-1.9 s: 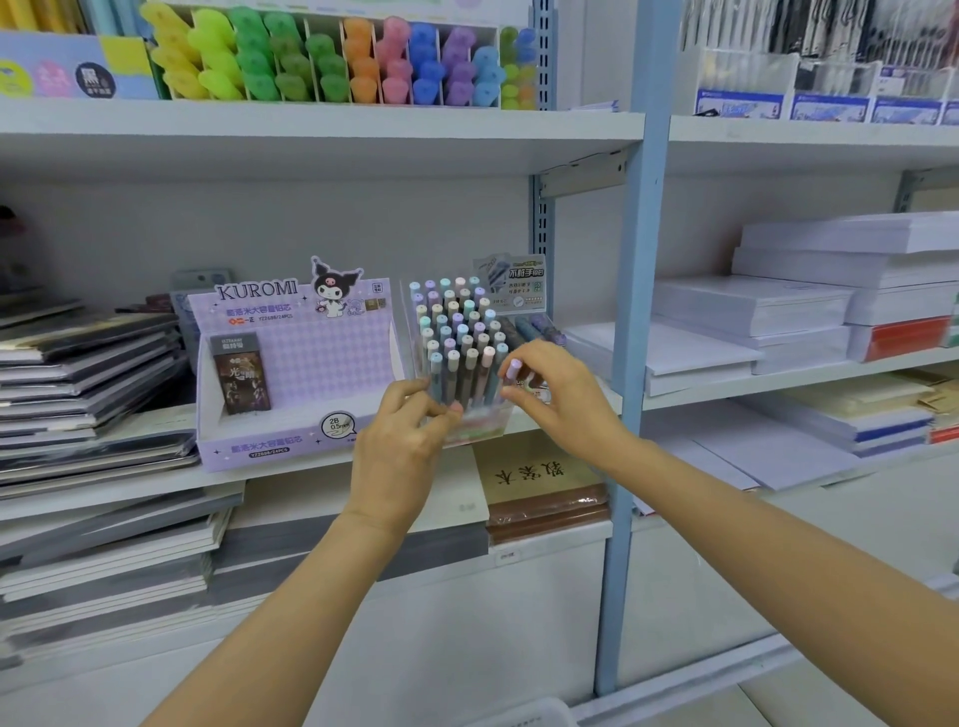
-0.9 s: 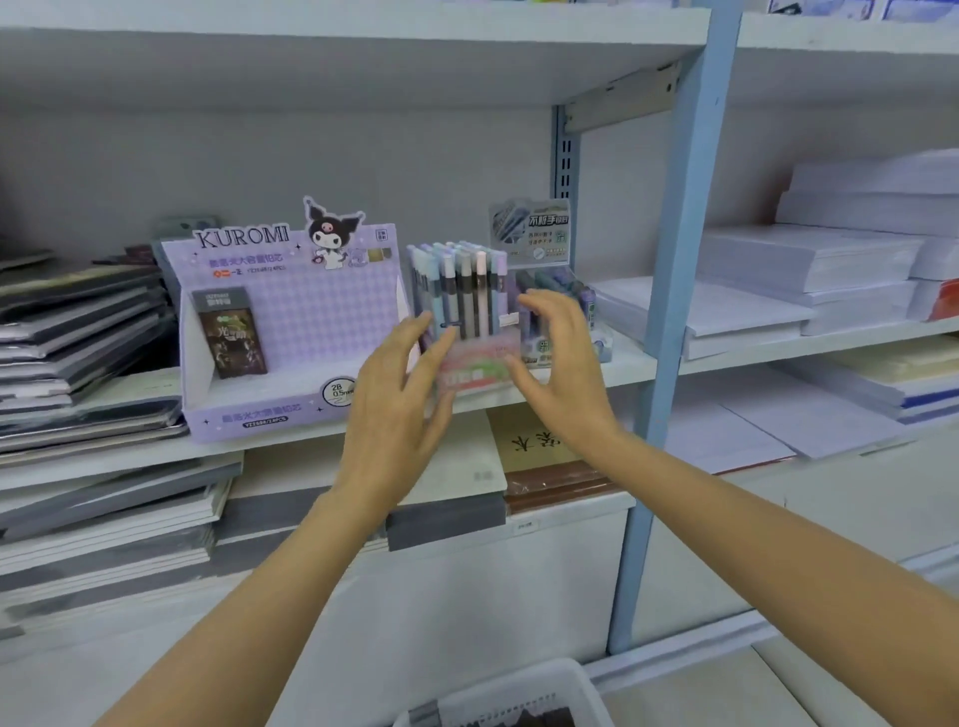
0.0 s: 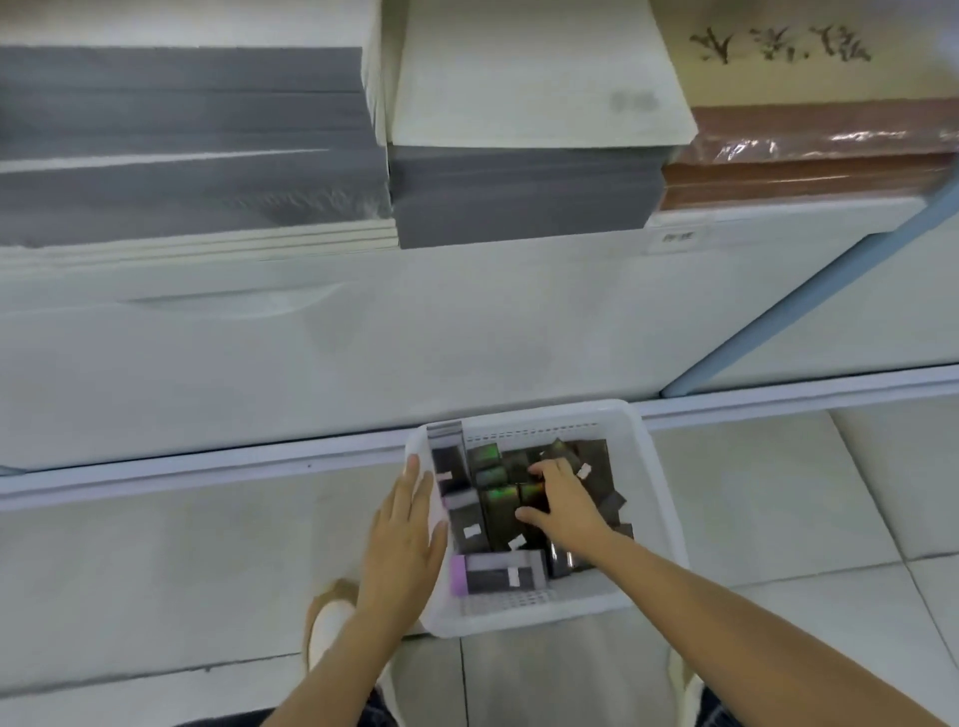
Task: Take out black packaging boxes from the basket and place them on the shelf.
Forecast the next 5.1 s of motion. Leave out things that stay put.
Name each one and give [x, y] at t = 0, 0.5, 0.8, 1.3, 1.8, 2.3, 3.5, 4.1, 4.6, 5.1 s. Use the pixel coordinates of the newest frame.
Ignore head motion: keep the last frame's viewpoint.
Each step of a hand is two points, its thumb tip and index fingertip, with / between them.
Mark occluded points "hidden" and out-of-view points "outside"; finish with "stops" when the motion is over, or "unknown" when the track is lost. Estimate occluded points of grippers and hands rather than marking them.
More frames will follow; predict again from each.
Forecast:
black box with purple artwork: [524, 487] [527, 473] [482, 413] hidden hidden hidden hidden hidden hidden hidden
black box with orange artwork: [502, 513] [491, 479] [442, 438] [26, 271] hidden hidden hidden hidden hidden hidden
left hand: [443, 513]/[429, 464] [508, 481]/[494, 450] [490, 434]/[500, 426] unknown
right hand: [516, 509]/[527, 471] [502, 450]/[501, 437] [462, 379]/[456, 350] [296, 172]/[250, 156] unknown

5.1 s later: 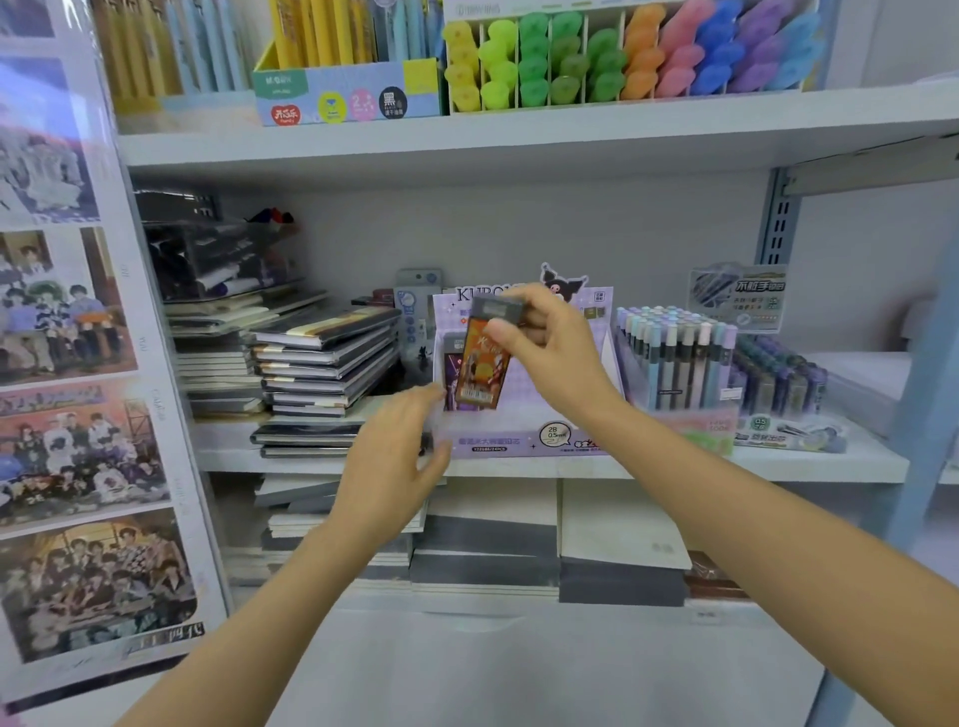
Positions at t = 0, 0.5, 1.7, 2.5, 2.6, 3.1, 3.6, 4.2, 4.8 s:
black box with orange artwork: [485, 354] [466, 372] stops
black box with purple figure: hidden hidden hidden hidden hidden hidden outside outside [558, 578]
second black box with purple figure: hidden hidden hidden hidden hidden hidden hidden outside [511, 592]
second black box with orange artwork: hidden hidden hidden hidden hidden hidden hidden [544, 721] [503, 600]
left hand: [450, 438]/[446, 389] [433, 498]/[445, 426] [466, 529]/[480, 491] outside outside outside outside outside [528, 562]/[542, 577]
right hand: [492, 325]/[491, 310] [466, 347]/[464, 334] [497, 420]/[490, 413] outside outside outside outside [571, 685]/[558, 678] [577, 587]/[560, 556]

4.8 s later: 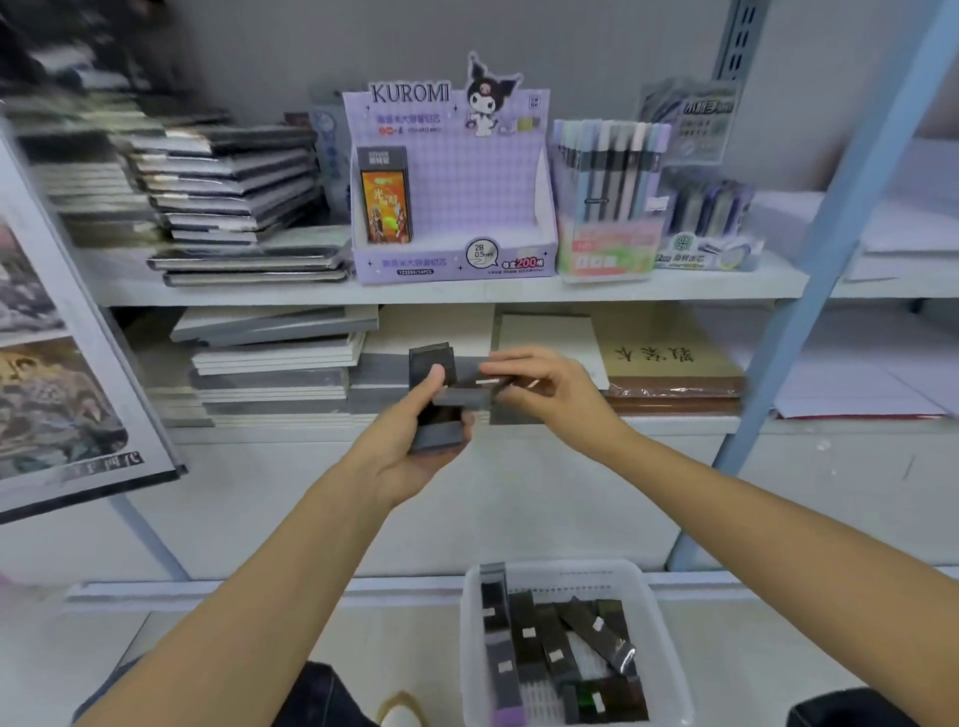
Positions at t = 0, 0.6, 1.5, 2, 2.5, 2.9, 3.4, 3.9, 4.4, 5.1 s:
black box with purple figure: [482, 390] [472, 251] [437, 183] [430, 188] [436, 194] hidden hidden hidden hidden hidden
second black box with purple figure: [435, 397] [407, 273] [349, 200] [356, 200] [386, 171] [414, 125] [429, 168] [428, 181] stops
second black box with orange artwork: [427, 405] [365, 239] [277, 127] [282, 129] [299, 91] [305, 75] [314, 103] [321, 128] [332, 124] [429, 47]
purple Kuromi lead case: hidden hidden hidden hidden [355, 255] [354, 238] [321, 198] [327, 211] [334, 210] [356, 188]
left hand: [450, 370]/[465, 386] [454, 298]/[433, 268] [361, 213]/[359, 205] [368, 214]/[355, 200] [378, 187]/[375, 182] [347, 157]/[386, 170] [362, 195]/[366, 183] [369, 210]/[366, 198] [380, 210]/[371, 196] [368, 187]/[378, 171]
right hand: [498, 393]/[483, 369] [472, 212]/[462, 212] [438, 163]/[436, 141] [432, 160]/[426, 130] [430, 156]/[409, 137] [432, 149]/[433, 153] [440, 180]/[445, 160] [441, 199]/[434, 175] [446, 161]/[438, 104] [464, 133]/[468, 122]

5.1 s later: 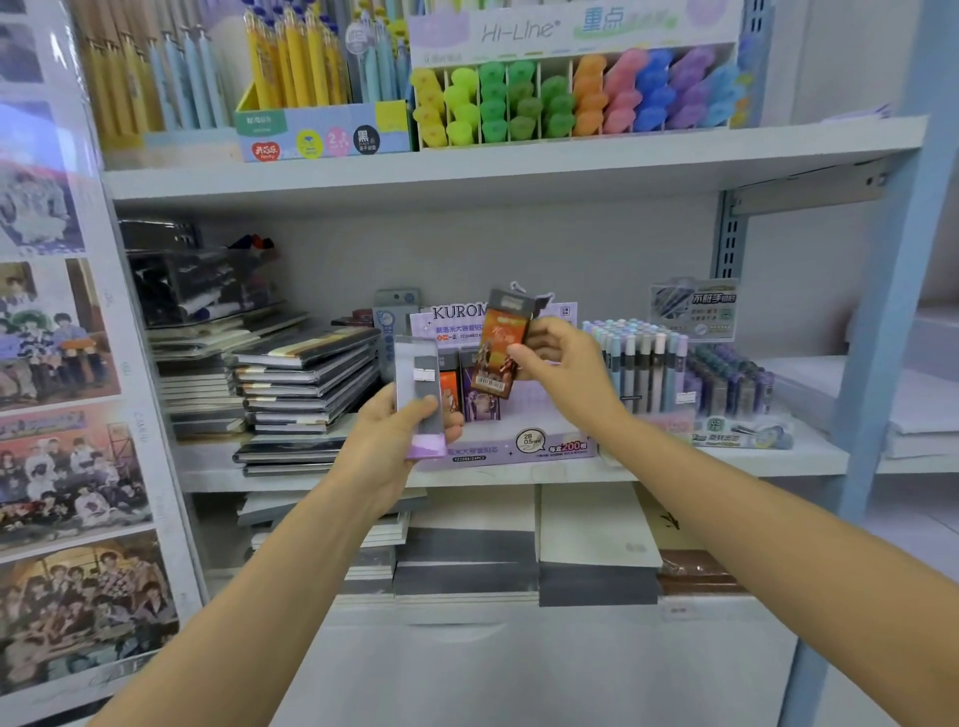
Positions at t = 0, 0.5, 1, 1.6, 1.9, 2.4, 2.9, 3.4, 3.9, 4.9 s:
second black box with orange artwork: [502, 345] [483, 383] [480, 390] [483, 388] [477, 381] stops
purple Kuromi lead case: [421, 397] [424, 413] [432, 417] [433, 412] [464, 414] [455, 381] [491, 415] [532, 356] [522, 378] [513, 382]
left hand: [432, 398]/[440, 384] [434, 414]/[432, 399] [442, 419]/[438, 403] [445, 413]/[438, 405] [473, 414]/[471, 402] [415, 356]/[441, 375] [480, 410]/[485, 424] [481, 477]/[486, 429] [481, 477]/[489, 426] outside
right hand: [511, 349]/[513, 338] [491, 382]/[491, 371] [487, 394]/[485, 383] [491, 370]/[487, 341] [484, 366]/[477, 344] [494, 400]/[480, 382] [489, 381]/[479, 335] [540, 334]/[532, 320] [517, 351]/[508, 343] outside

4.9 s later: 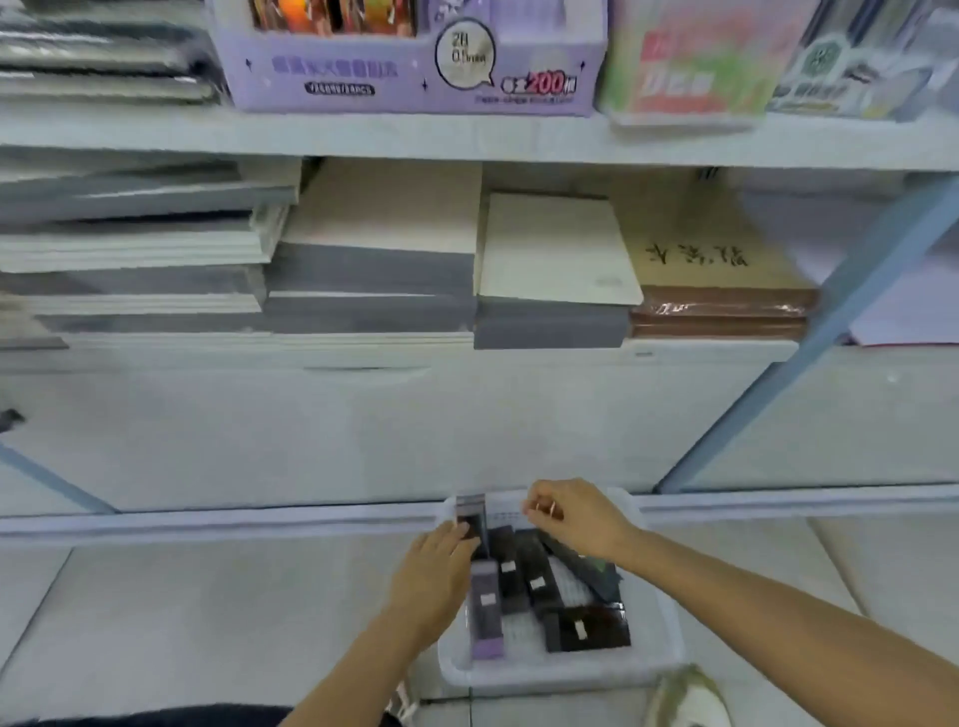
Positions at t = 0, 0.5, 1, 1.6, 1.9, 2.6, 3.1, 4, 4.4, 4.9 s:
purple Kuromi lead case: [472, 522] [472, 522] [472, 522] [472, 522] [472, 522] [470, 540] [469, 503] [410, 324] outside outside
purple Kuromi lead case: [485, 610] [485, 610] [485, 610] [476, 604] [473, 565] [445, 569] [450, 537] [367, 343] [323, 153] outside
purple Kuromi lead case: hidden hidden hidden hidden hidden hidden hidden [347, 365] [267, 233] [246, 66]
black box with white sticker: [586, 628] [574, 622] [452, 542] [426, 547] [420, 538] [422, 541] [428, 504] [240, 305] outside hidden
glossy black box: hidden hidden hidden [408, 542] [400, 533] [392, 532] [393, 490] [216, 281] [43, 41] outside
left hand: [467, 558]/[479, 521] [467, 610]/[469, 575] [472, 560]/[470, 561] [442, 565]/[436, 572] [435, 553]/[432, 558] [435, 554]/[432, 553] [447, 510]/[446, 499] [386, 298]/[365, 286] [312, 108]/[293, 110] outside
right hand: [529, 511]/[527, 509] [564, 629]/[561, 604] [490, 519]/[486, 515] [476, 583]/[486, 571] [484, 546]/[481, 549] [464, 539]/[474, 539] [470, 494]/[460, 499] [419, 418]/[398, 285] [494, 50]/[456, 16] outside

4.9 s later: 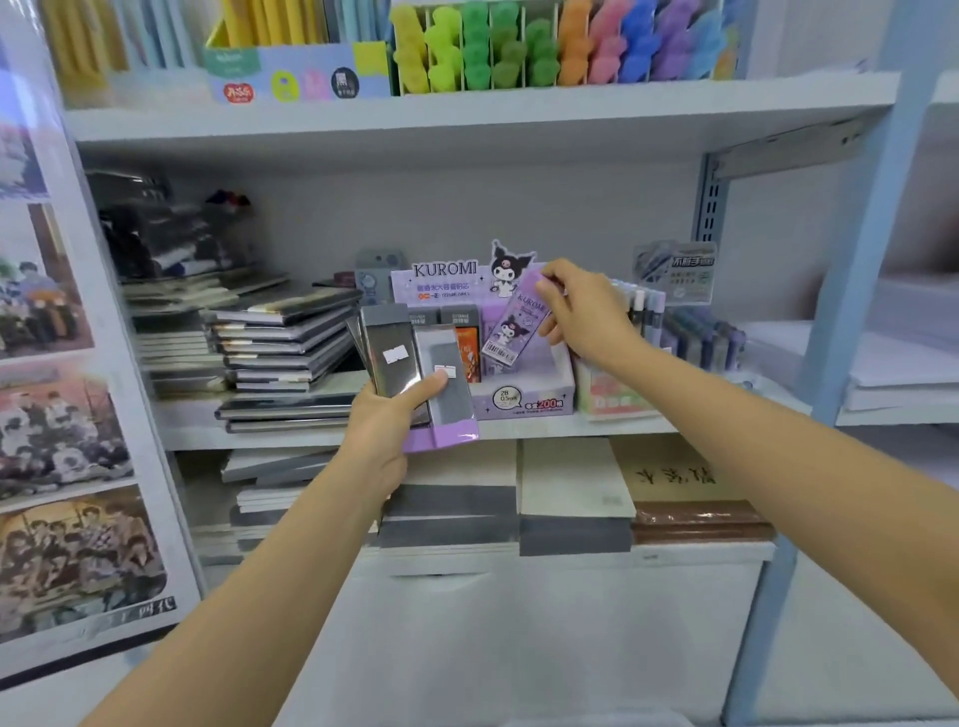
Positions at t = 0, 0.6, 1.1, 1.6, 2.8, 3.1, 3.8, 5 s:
purple Kuromi lead case: [518, 319] [504, 330] [497, 338] [500, 346] [500, 346] [500, 346] hidden hidden
purple Kuromi lead case: [447, 385] [445, 372] [447, 375] [458, 367] [506, 342] [529, 301] [510, 335] [502, 362]
purple Kuromi lead case: [417, 420] [419, 405] [421, 409] [430, 402] [458, 410] [449, 408] [408, 389] [425, 381]
black box with white sticker: [394, 360] [399, 350] [402, 349] [409, 343] [448, 338] [436, 344] [437, 364] [460, 360]
glossy black box: [363, 352] [370, 339] [372, 340] [376, 331] [415, 324] [405, 330] [375, 352] [397, 336]
left hand: [448, 373]/[431, 366] [449, 364]/[431, 354] [450, 363]/[427, 355] [458, 357]/[438, 347] [499, 360]/[474, 349] [471, 354]/[471, 353] [445, 381]/[428, 368] [467, 375]/[447, 359]
right hand: [544, 278]/[539, 281] [509, 293]/[512, 301] [496, 311]/[493, 310] [470, 325]/[475, 307] [514, 317]/[510, 287] [548, 268]/[549, 254] [523, 308]/[521, 298] [474, 336]/[459, 293]

